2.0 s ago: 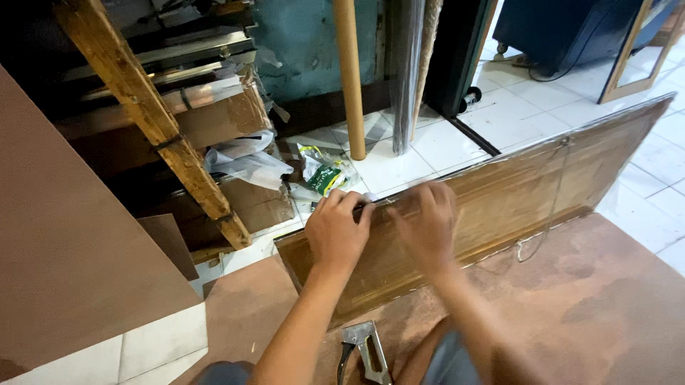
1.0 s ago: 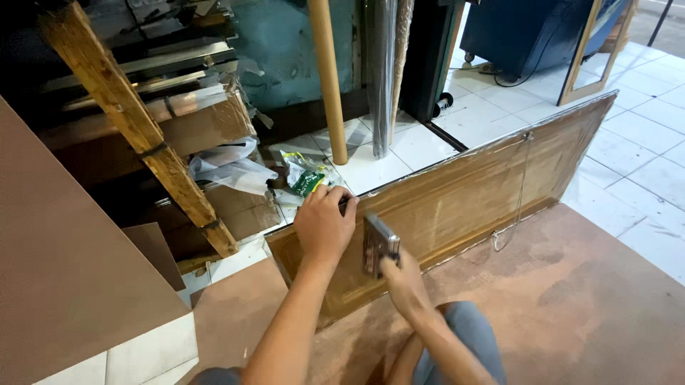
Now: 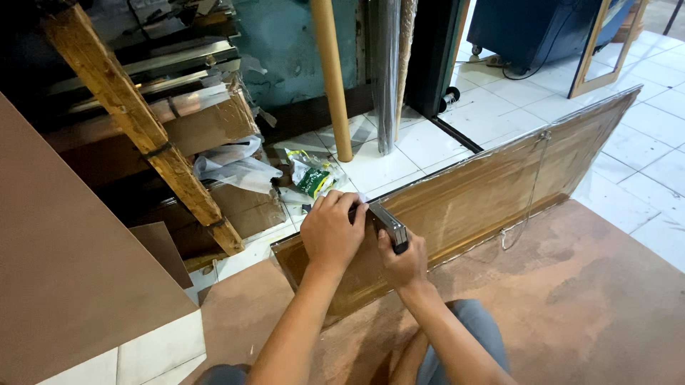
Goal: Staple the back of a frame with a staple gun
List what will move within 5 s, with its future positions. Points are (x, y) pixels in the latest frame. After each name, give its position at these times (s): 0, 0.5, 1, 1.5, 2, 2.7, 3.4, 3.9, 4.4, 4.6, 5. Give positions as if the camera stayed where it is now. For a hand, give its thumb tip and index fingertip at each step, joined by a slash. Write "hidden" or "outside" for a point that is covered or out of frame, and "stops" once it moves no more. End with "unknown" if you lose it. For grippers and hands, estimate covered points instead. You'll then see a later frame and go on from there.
plastic-wrapped wooden picture frame: (462, 210) (462, 207) (433, 220) (435, 216) (434, 220) (426, 222) (411, 230) (410, 232) (408, 227) stops
metal staple gun: (387, 227) (347, 344) (332, 367) (342, 365) stops
left hand: (365, 208)/(360, 205) (325, 257)/(303, 235) (283, 254)/(280, 239) (260, 263)/(265, 255) (276, 251)/(276, 241) (267, 246)/(272, 247) (262, 255)/(263, 259) (271, 247)/(263, 249) (267, 245)/(265, 236) (270, 246)/(268, 233) (264, 248)/(263, 237)
right hand: (380, 225)/(391, 243) (359, 373)/(354, 333) (331, 339)/(331, 335) (289, 239)/(287, 234) (291, 249)/(285, 237) (290, 238)/(286, 238) (288, 244)/(282, 248) (282, 247)/(282, 244) (282, 238)/(275, 228) stops

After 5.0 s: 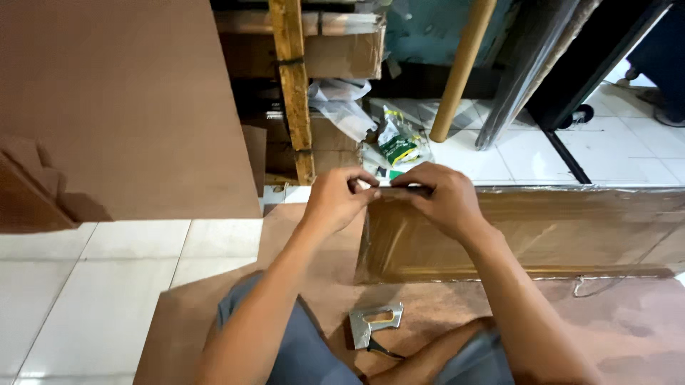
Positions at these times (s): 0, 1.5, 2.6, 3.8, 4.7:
plastic-wrapped wooden picture frame: (541, 233) (606, 335) (538, 212) (533, 253) (533, 255)
metal staple gun: (374, 323) (374, 323) (374, 323) (365, 330) (397, 219)
left hand: (376, 194)/(377, 184) (388, 330)/(387, 323) (388, 191)/(393, 190) (384, 177)/(390, 178) (385, 183)/(389, 176)
right hand: (396, 194)/(393, 182) (425, 324)/(424, 311) (415, 185)/(410, 188) (375, 337)/(377, 320) (390, 216)/(388, 224)

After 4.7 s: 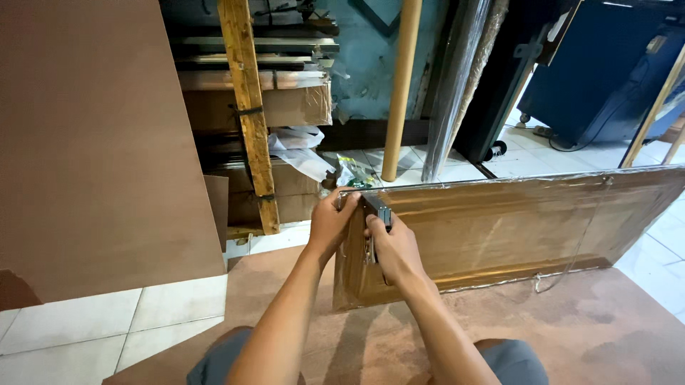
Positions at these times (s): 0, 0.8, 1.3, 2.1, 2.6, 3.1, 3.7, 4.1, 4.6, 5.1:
plastic-wrapped wooden picture frame: (498, 233) (495, 232) (499, 234) (484, 225) (482, 226) (478, 230) (456, 234) (460, 237) (455, 232) (453, 233)
metal staple gun: (377, 216) (378, 212) (380, 215) (363, 362) (359, 355) stops
left hand: (359, 194)/(360, 191) (359, 193)/(361, 193) (360, 195)/(360, 194) (343, 199)/(345, 190) (348, 199)/(346, 195) (341, 235)/(328, 224) (338, 224)/(334, 225) (336, 227)/(333, 225) (336, 213)/(331, 211) (326, 212)/(327, 209)
right hand: (370, 218)/(368, 230) (367, 210)/(366, 230) (369, 210)/(371, 231) (368, 356)/(369, 355) (370, 274)/(374, 252) (336, 201)/(342, 188) (341, 207)/(340, 208) (343, 206)/(333, 209) (326, 203)/(323, 199) (330, 199)/(323, 199)

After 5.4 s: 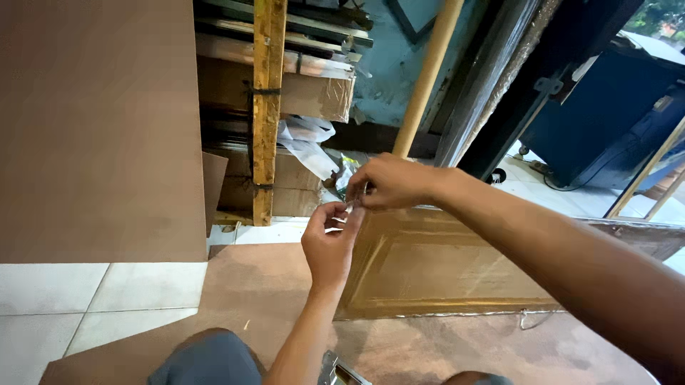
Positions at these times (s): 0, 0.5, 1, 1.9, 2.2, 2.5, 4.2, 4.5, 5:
plastic-wrapped wooden picture frame: (488, 267) (487, 271) (487, 265) (486, 266) (484, 260) (488, 257) (496, 267) (503, 273) (506, 273)
metal staple gun: (341, 373) (341, 373) (341, 373) (341, 373) (341, 373) (341, 373) (328, 373) (360, 288) (374, 230)
left hand: (358, 210)/(345, 208) (359, 209)/(361, 206) (347, 220)/(341, 212) (353, 215)/(351, 214) (352, 213)/(357, 217) (357, 217)/(359, 214) (359, 210)/(358, 216) (359, 210)/(357, 214) (356, 210)/(356, 207)
right hand: (356, 203)/(351, 202) (359, 201)/(350, 202) (361, 210)/(355, 210) (359, 208)/(362, 204) (361, 209)/(360, 205) (359, 200)/(352, 203) (340, 372)/(344, 369) (353, 316)/(351, 305) (363, 241)/(366, 257)

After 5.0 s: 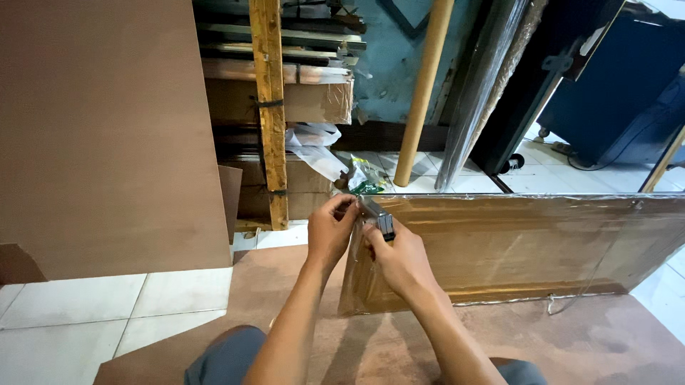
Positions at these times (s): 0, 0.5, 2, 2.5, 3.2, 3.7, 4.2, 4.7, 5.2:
plastic-wrapped wooden picture frame: (505, 249) (505, 248) (497, 238) (510, 252) (579, 264) (574, 263) (569, 263) (562, 258) (557, 258)
metal staple gun: (378, 219) (376, 220) (380, 353) (387, 359) stops
left hand: (359, 202)/(360, 199) (353, 207)/(360, 199) (349, 234)/(351, 218) (380, 215)/(383, 206) (442, 232)/(453, 214) (431, 249)/(430, 244) (421, 252)/(422, 251) (423, 247)/(423, 241) (414, 244)/(418, 252)
right hand: (365, 228)/(370, 244) (363, 227)/(377, 239) (357, 379)/(379, 351) (383, 292)/(420, 273) (403, 262)/(417, 265) (410, 267)/(414, 262) (407, 264)/(417, 262) (415, 260)/(416, 257) (414, 270)/(419, 260)

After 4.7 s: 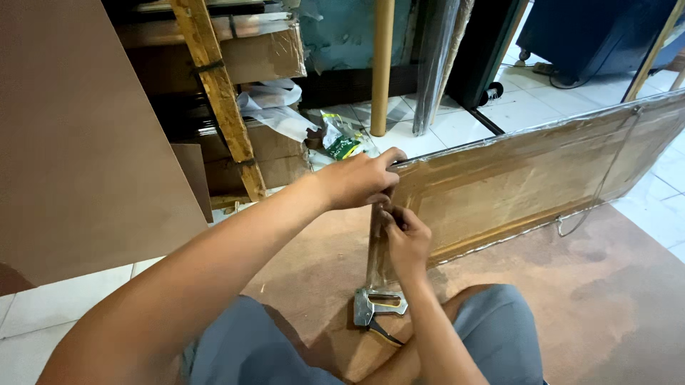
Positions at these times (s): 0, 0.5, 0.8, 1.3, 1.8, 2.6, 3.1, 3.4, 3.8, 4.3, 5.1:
metal staple gun: (377, 308) (377, 308) (377, 308) (377, 308) (377, 308) (364, 307) (383, 216) (379, 215) (385, 214) (389, 217) (402, 227)
left hand: (383, 199)/(382, 193) (374, 198)/(379, 205) (373, 200)/(379, 202) (377, 202)/(376, 193) (374, 202)/(395, 181) (374, 195)/(396, 141) (371, 191)/(393, 141) (373, 192)/(394, 142) (375, 190)/(397, 142) (377, 191)/(400, 144) (374, 181)/(379, 179)
right hand: (382, 212)/(383, 210) (382, 223)/(385, 212) (366, 213)/(381, 209) (376, 209)/(378, 207) (376, 208)/(404, 215) (367, 322)/(374, 308) (376, 235)/(393, 222) (375, 231)/(388, 219) (376, 228)/(394, 215) (381, 230)/(394, 219) (400, 251)/(397, 229)

